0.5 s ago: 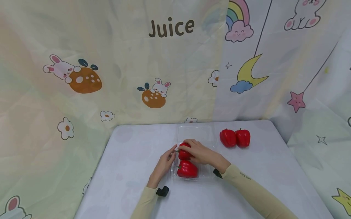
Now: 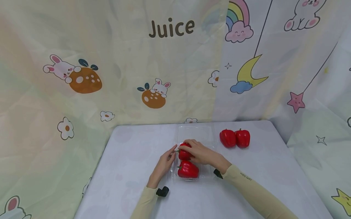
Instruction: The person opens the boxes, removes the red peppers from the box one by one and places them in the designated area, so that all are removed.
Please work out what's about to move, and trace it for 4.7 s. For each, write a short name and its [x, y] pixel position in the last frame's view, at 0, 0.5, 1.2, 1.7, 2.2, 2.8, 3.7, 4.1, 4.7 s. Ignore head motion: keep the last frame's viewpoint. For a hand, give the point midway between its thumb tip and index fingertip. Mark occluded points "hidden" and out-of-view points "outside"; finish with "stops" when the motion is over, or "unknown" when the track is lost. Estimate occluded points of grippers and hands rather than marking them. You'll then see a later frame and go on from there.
red bell pepper: [186, 151] [187, 152] [189, 152] [191, 152] [194, 152] [197, 152] [203, 151] [207, 149] [212, 148]
right hand: [186, 158] [187, 157] [189, 156] [191, 156] [194, 156] [197, 155] [204, 154] [208, 152] [213, 151]

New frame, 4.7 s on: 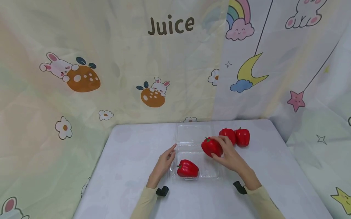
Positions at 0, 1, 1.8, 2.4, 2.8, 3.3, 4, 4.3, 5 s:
red bell pepper: [212, 147] [222, 148] [231, 152] [232, 153] [233, 152] [233, 152] [233, 152] [232, 153] [229, 153]
right hand: [213, 150] [225, 150] [234, 153] [236, 154] [236, 153] [236, 151] [236, 151] [236, 152] [233, 151]

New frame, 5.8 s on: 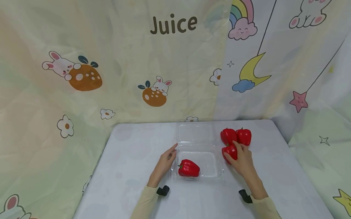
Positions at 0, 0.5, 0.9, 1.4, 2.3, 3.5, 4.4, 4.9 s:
right hand: [232, 150] [229, 150] [225, 150] [217, 151] [208, 155] [199, 162] [190, 167] [186, 172]

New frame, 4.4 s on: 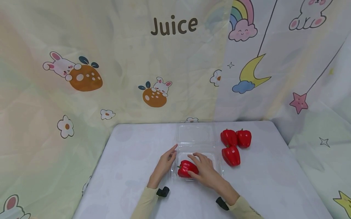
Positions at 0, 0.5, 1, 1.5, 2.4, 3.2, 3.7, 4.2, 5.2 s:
red bell pepper: [189, 169] [189, 169] [189, 169] [190, 168] [188, 167] [189, 167] [191, 166] [192, 165] [198, 162]
right hand: [190, 167] [186, 172] [186, 174] [186, 171] [186, 170] [187, 169] [189, 168] [191, 168] [197, 164]

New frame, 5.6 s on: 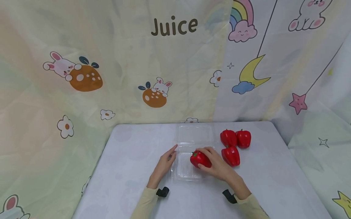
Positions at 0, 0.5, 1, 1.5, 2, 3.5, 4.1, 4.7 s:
red bell pepper: [201, 159] [205, 157] [210, 157] [216, 156] [223, 155] [239, 152] [245, 152] [250, 153]
right hand: [200, 162] [204, 160] [209, 159] [216, 157] [223, 156] [242, 152] [247, 149] [253, 151]

